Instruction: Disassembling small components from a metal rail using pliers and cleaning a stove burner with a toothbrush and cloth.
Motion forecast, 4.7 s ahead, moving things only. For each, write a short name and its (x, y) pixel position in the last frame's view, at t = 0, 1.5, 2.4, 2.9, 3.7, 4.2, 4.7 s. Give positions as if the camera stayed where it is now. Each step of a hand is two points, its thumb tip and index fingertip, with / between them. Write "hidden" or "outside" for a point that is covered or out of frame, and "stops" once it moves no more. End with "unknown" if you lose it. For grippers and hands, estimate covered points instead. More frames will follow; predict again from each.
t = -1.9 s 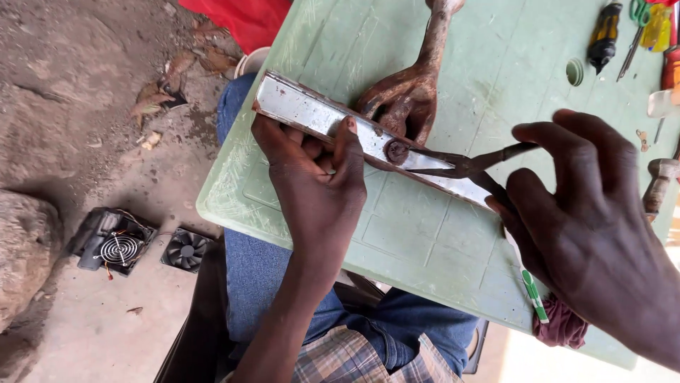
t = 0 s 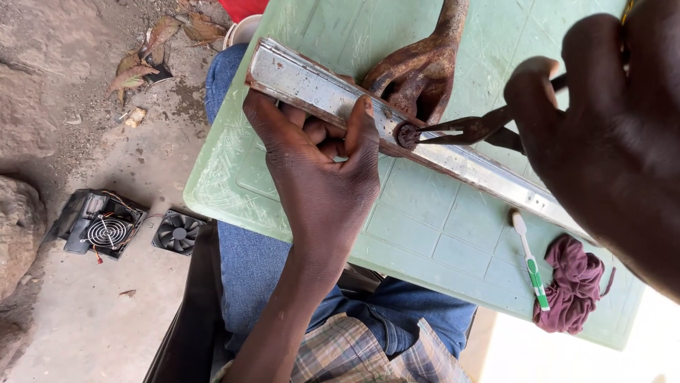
needle-nose pliers: (483, 129) (522, 186) (527, 226) (514, 177) (489, 158) (483, 137) (494, 148)
long metal rail: (499, 183) (494, 166) (597, 195) (525, 177) (515, 162) (547, 145) (533, 119)
rusty stove burner: (423, 69) (423, 61) (477, 62) (459, 67) (445, 63) (445, 53) (438, 43)
left hand: (367, 111)/(294, 71) (370, 108)/(298, 71) (406, 136)/(444, 118) (381, 136)/(433, 124) (326, 132)/(421, 131) (402, 106)/(420, 122) (400, 98)/(406, 112)
right hand: (542, 58)/(571, 66) (567, 214)/(534, 151) (559, 265)/(476, 233) (534, 203)/(502, 183) (514, 171)/(496, 182) (527, 166)/(504, 188) (515, 161)/(515, 174)

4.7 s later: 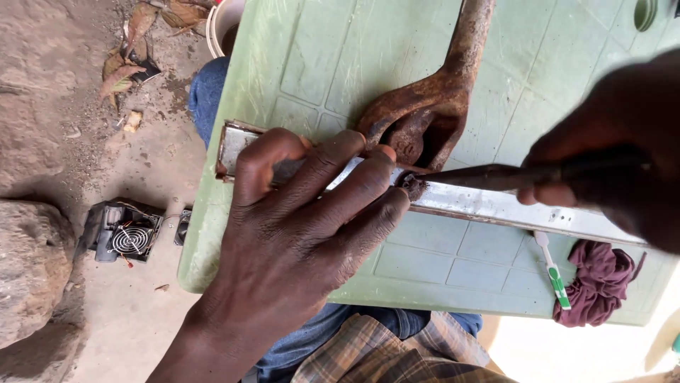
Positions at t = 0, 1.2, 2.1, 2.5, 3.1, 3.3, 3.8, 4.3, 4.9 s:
needle-nose pliers: (505, 178) (502, 198) (504, 184) (468, 200) (461, 196) (498, 201) (509, 169) (497, 166) (487, 161)
long metal rail: (547, 215) (530, 226) (528, 212) (531, 205) (450, 186) (535, 232) (569, 237) (560, 223) (549, 215)
rusty stove burner: (427, 104) (439, 120) (433, 107) (436, 110) (429, 107) (439, 117) (449, 119) (448, 110) (445, 100)
left hand: (385, 171)/(393, 194) (388, 182)/(402, 205) (391, 172)/(395, 190) (393, 185)/(400, 197) (373, 180)/(392, 195) (374, 190)/(403, 208) (392, 200)/(410, 206) (391, 177)/(418, 201) (417, 180)/(416, 192)
right hand: (529, 197)/(529, 208) (540, 210)/(493, 188) (547, 202)/(509, 170) (560, 241)/(487, 160) (573, 267)/(488, 169) (545, 224)/(494, 229) (563, 174)/(495, 166) (568, 173)/(523, 186) (600, 189)/(529, 155)

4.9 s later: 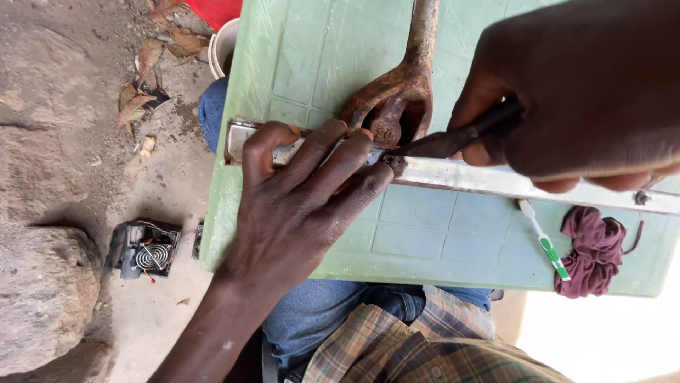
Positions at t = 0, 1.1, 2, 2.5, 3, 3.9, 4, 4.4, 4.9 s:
needle-nose pliers: (452, 141) (474, 264) (494, 311) (518, 280) outside outside outside outside outside
long metal rail: (510, 182) (564, 187) (602, 215) (607, 215) (561, 205) (641, 113) (643, 42) outside outside
rusty stove burner: (398, 90) (411, 84) (442, 132) (452, 139) (388, 96) (339, 264) (404, 258) (442, 170) (481, 154)
left hand: (384, 158)/(382, 167) (338, 164)/(400, 121) (382, 221)/(438, 184) (317, 184)/(347, 118) (520, 215)/(460, 189) (616, 248)/(532, 264) (635, 209)/(568, 224) (627, 65)/(547, 90) (597, 60)/(532, 74)
right hand: (545, 153)/(486, 133) (491, 310)/(418, 302) (525, 358)/(434, 326) (538, 310)/(465, 290) outside/(674, 213) outside outside outside outside

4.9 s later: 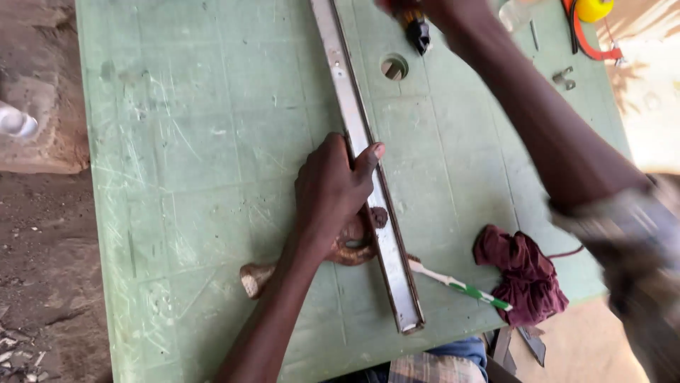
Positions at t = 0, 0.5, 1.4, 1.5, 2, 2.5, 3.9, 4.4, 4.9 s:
needle-nose pliers: (394, 59) (458, 294) (422, 260) (425, 259) (432, 262) (429, 276) (438, 269) (430, 261) (430, 259)
long metal rail: (340, 72) (368, 139) (371, 150) (373, 151) (374, 153) (372, 153) (379, 161) (381, 175) (380, 172)
rusty stove burner: (342, 245) (344, 242) (351, 244) (350, 243) (351, 244) (351, 242) (352, 254) stops
left hand: (381, 147)/(351, 169) (397, 176)/(355, 169) (396, 175)/(357, 161) (396, 175)/(358, 161) (396, 176)/(358, 162) (398, 175)/(358, 159) (396, 181)/(360, 173) (381, 205)/(363, 186) (379, 204)/(360, 184)
right hand: outside/(412, 37) (462, 320)/(465, 336) (451, 291)/(435, 313) (452, 281)/(436, 306) (453, 284)/(436, 308) (421, 291)/(429, 318) (447, 289)/(445, 316) (437, 284)/(451, 311) (442, 293)/(473, 305)

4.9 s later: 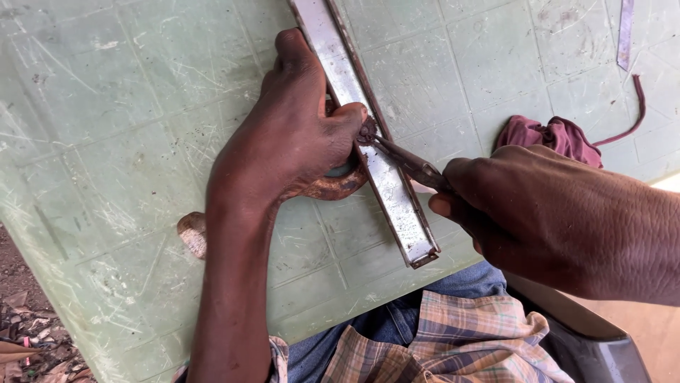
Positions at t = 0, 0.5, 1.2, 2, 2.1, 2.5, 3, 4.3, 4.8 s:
needle-nose pliers: (427, 176) (426, 171) (419, 181) (423, 189) (425, 194) (422, 190) (416, 192) (446, 215) (469, 250)
long metal rail: (335, 59) (335, 72) (342, 68) (347, 73) (350, 73) (353, 69) (350, 66) (356, 72) (359, 71)
small rusty ring clip: hidden hidden hidden hidden hidden hidden hidden (387, 149) (429, 167)
left hand: (346, 112)/(315, 87) (338, 111)/(317, 85) (343, 106)/(318, 77) (354, 111)/(322, 80) (356, 112)/(325, 82) (360, 111)/(325, 81) (359, 106)/(326, 75) (364, 107)/(329, 85) (366, 110)/(331, 89)
right hand: (447, 216)/(489, 226) (430, 196)/(451, 239) (431, 197)/(417, 236) (424, 210)/(434, 251) (417, 215)/(438, 263) (420, 213)/(427, 255) (442, 201)/(404, 245) (459, 237)/(438, 274) (474, 262)/(452, 292)

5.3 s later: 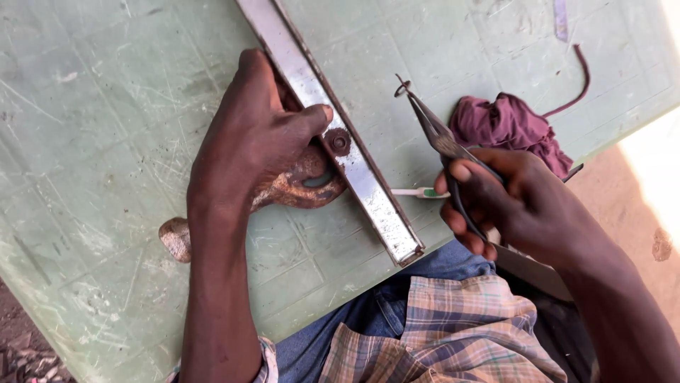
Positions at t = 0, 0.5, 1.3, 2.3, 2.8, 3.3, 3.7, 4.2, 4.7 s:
needle-nose pliers: (446, 147) (450, 111) (500, 28) (491, 31) stops
long metal rail: (285, 51) (265, 27) (260, 16) outside outside outside outside stops
rusty stove burner: (292, 186) (288, 184) (287, 181) (302, 164) (262, 193) (166, 268) (161, 274) stops
small rusty ring clip: (403, 87) (398, 71) (401, 79) stops
left hand: (320, 114)/(278, 98) (317, 111)/(279, 99) (318, 98)/(288, 102) (309, 147)/(253, 97) (224, 236)/(220, 214) (115, 322)/(111, 284) (112, 310)/(85, 218) outside outside
right hand: (452, 170)/(437, 203) (464, 110)/(443, 155) (487, 53)/(516, 26) (414, 146)/(408, 129) (421, 149)/(417, 136) (318, 229)/(337, 206) (474, 186)/(469, 179) (608, 153)/(598, 152) (585, 114)/(576, 120)

